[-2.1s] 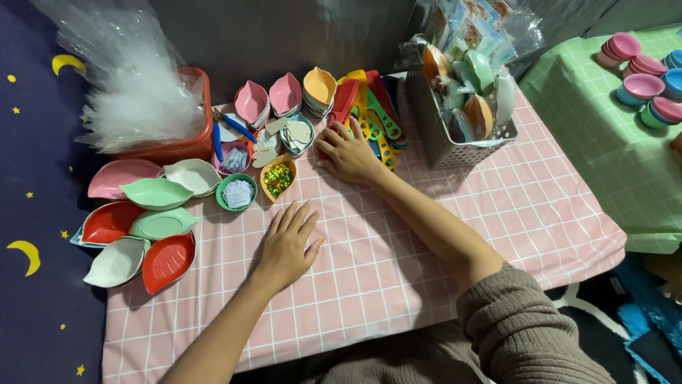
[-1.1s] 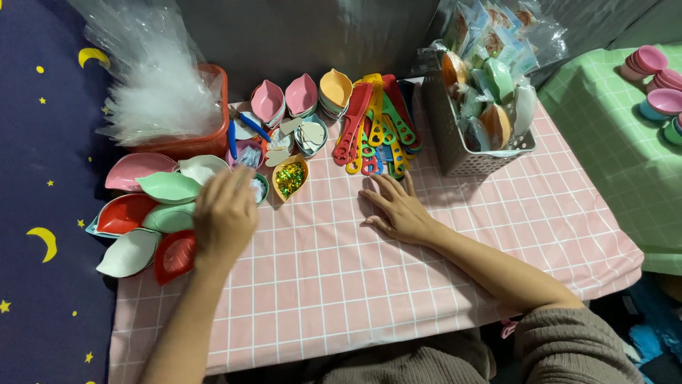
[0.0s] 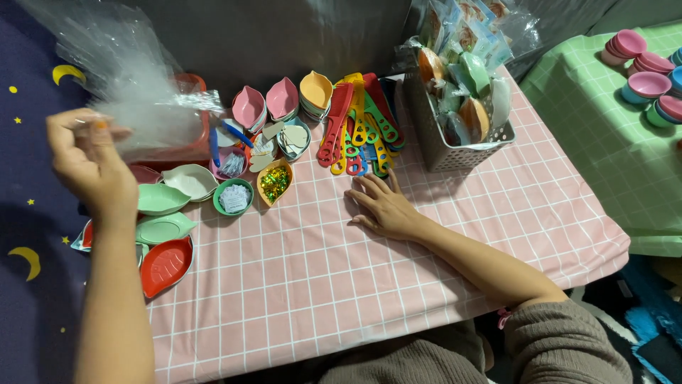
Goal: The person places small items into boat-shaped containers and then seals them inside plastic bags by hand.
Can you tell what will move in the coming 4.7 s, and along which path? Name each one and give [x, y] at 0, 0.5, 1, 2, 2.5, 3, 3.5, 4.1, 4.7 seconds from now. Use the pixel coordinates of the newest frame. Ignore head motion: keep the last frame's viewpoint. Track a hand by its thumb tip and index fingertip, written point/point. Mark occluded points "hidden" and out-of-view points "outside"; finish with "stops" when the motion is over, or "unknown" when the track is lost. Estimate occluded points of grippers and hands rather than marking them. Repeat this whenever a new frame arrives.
clear plastic bag: [160, 112] [327, 263] [347, 273] [353, 277] [349, 264] [348, 261] [346, 259] [360, 262] [360, 254]
light green leaf-shaped dish: [160, 198] [160, 198] [160, 198] [160, 198] [160, 198] [160, 198] [152, 192] [315, 193] [331, 185]
left hand: [92, 118]/[96, 122] [327, 229]/[324, 213] [341, 239]/[330, 228] [340, 240]/[329, 247] [285, 200]/[279, 181] [146, 189]/[127, 193] [125, 205]/[107, 170] [297, 184]/[297, 165] [319, 185]/[308, 159]
right hand: [352, 221]/[348, 192] [359, 210]/[348, 195] [346, 239]/[335, 224] [345, 237]/[351, 240] [352, 224]/[361, 232] [354, 222]/[359, 229] [354, 223]/[363, 230] [357, 211]/[369, 229] [354, 212]/[360, 222]

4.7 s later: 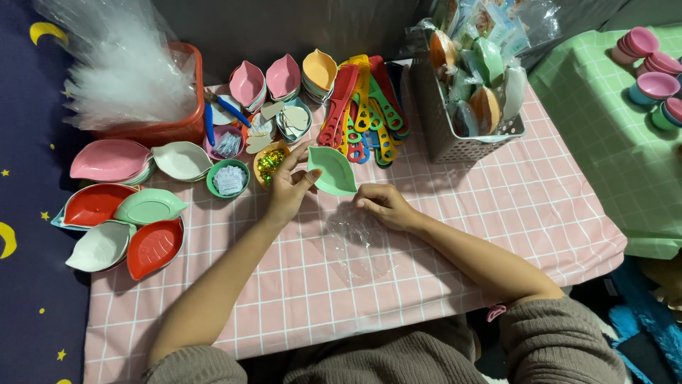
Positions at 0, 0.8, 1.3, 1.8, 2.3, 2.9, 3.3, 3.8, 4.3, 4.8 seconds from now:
clear plastic bag: [358, 243] [366, 237] [354, 225] [351, 231] [302, 266] [263, 295] [264, 292] [276, 278] [300, 257] [301, 253]
light green leaf-shaped dish: [331, 171] [345, 186] [356, 175] [351, 190] [306, 223] [284, 256] [286, 253] [288, 235] [288, 215] [286, 211]
small white paper label: hidden hidden hidden hidden hidden hidden hidden [240, 168] [296, 176] [284, 190]
left hand: [319, 170]/[308, 142] [337, 184]/[333, 155] [351, 201]/[345, 176] [342, 198]/[339, 175] [296, 229]/[297, 202] [273, 257]/[290, 225] [275, 255]/[291, 225] [278, 241]/[286, 216] [280, 224]/[277, 198] [279, 222]/[270, 194]
right hand: [354, 200]/[359, 211] [364, 187]/[369, 189] [368, 181]/[372, 153] [365, 185]/[361, 165] [348, 194]/[342, 191] [232, 175]/[234, 172] [228, 179]/[220, 167] [244, 162]/[233, 155] [299, 177]/[292, 169] [291, 187]/[290, 185]

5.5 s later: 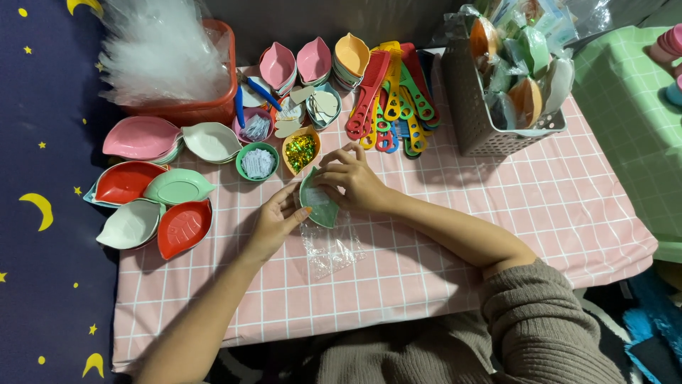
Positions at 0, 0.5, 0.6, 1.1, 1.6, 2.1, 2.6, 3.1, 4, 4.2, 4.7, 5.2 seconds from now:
clear plastic bag: [330, 242] [334, 235] [335, 230] [337, 217] [336, 221] [334, 219] [334, 213] [336, 207] [336, 207] [336, 205] [335, 203] [332, 199]
light green leaf-shaped dish: [319, 199] [323, 196] [325, 194] [335, 195] [335, 197] [336, 207] [337, 205] [338, 203] [339, 207] [339, 208] [338, 209] [333, 200]
small white paper label: [317, 196] [323, 194] [324, 192] [336, 192] [336, 196] [336, 208] [336, 205] [338, 203] [336, 206] [337, 207] [336, 208] [331, 199]
left hand: [310, 210]/[300, 181] [312, 204]/[303, 177] [314, 199]/[305, 174] [321, 185]/[319, 161] [317, 187]/[314, 171] [312, 181]/[309, 182] [315, 185]/[306, 163] [327, 199]/[311, 160] [326, 197]/[310, 160] [325, 199]/[315, 171] [324, 198]/[320, 169] [315, 191]/[310, 171]
right hand: [318, 185]/[316, 185] [325, 173]/[313, 161] [328, 172]/[316, 159] [334, 165]/[324, 160] [334, 171]/[320, 160] [329, 171]/[324, 173] [331, 172]/[332, 171] [332, 167]/[335, 168] [337, 163]/[338, 166] [335, 167]/[337, 155] [341, 158]/[345, 139] [342, 156]/[330, 156]

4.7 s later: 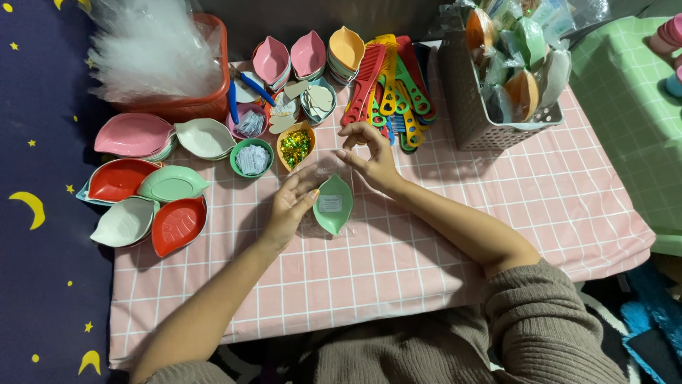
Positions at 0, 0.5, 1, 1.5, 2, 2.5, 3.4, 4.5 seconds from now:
clear plastic bag: [329, 197] [327, 193] [331, 201] [328, 214] [330, 219] [331, 218] [337, 216] hidden
light green leaf-shaped dish: [332, 204] [328, 194] [333, 203] [329, 216] [331, 221] [333, 217] [337, 216] hidden
small white paper label: [330, 203] [326, 193] [331, 205] [328, 216] [330, 221] [330, 219] hidden hidden
left hand: [318, 192]/[314, 163] [309, 186]/[305, 166] [315, 190]/[306, 177] [315, 186]/[314, 185] [318, 188]/[317, 185] [312, 186]/[318, 185] [317, 190]/[312, 179] [317, 190]/[314, 184]
right hand: [335, 152]/[339, 133] [336, 150]/[325, 151] [326, 168]/[320, 175] [324, 177]/[323, 191] [323, 184]/[326, 195] [319, 187]/[324, 194] [324, 192]/[328, 194] [317, 207]/[324, 204]

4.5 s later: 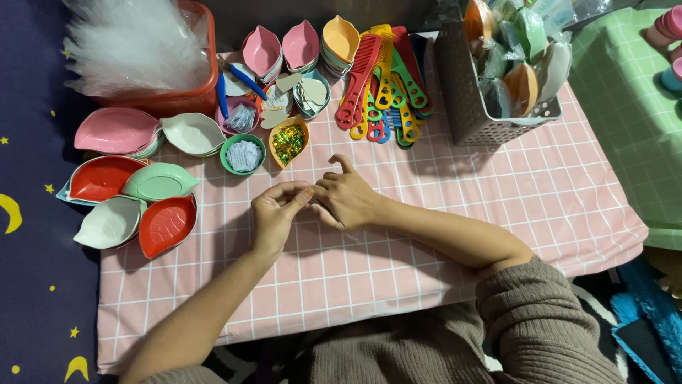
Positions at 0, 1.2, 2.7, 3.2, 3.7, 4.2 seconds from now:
clear plastic bag: hidden [328, 229] [313, 214] [316, 203] [309, 196] [309, 194]
light green leaf-shaped dish: hidden [330, 231] [314, 215] [317, 202] [311, 195] [310, 193]
small white paper label: hidden [327, 234] [312, 218] [316, 207] [311, 204] [309, 201]
left hand: [312, 189]/[308, 183] [319, 209]/[322, 207] [299, 196]/[307, 191] [297, 186]/[302, 177] [289, 175]/[288, 168] [280, 173]/[282, 162]
right hand: [312, 207]/[319, 203] [308, 202]/[302, 198] [304, 138]/[297, 132] [301, 129]/[292, 128] [287, 146]/[276, 143] [275, 157]/[266, 146]

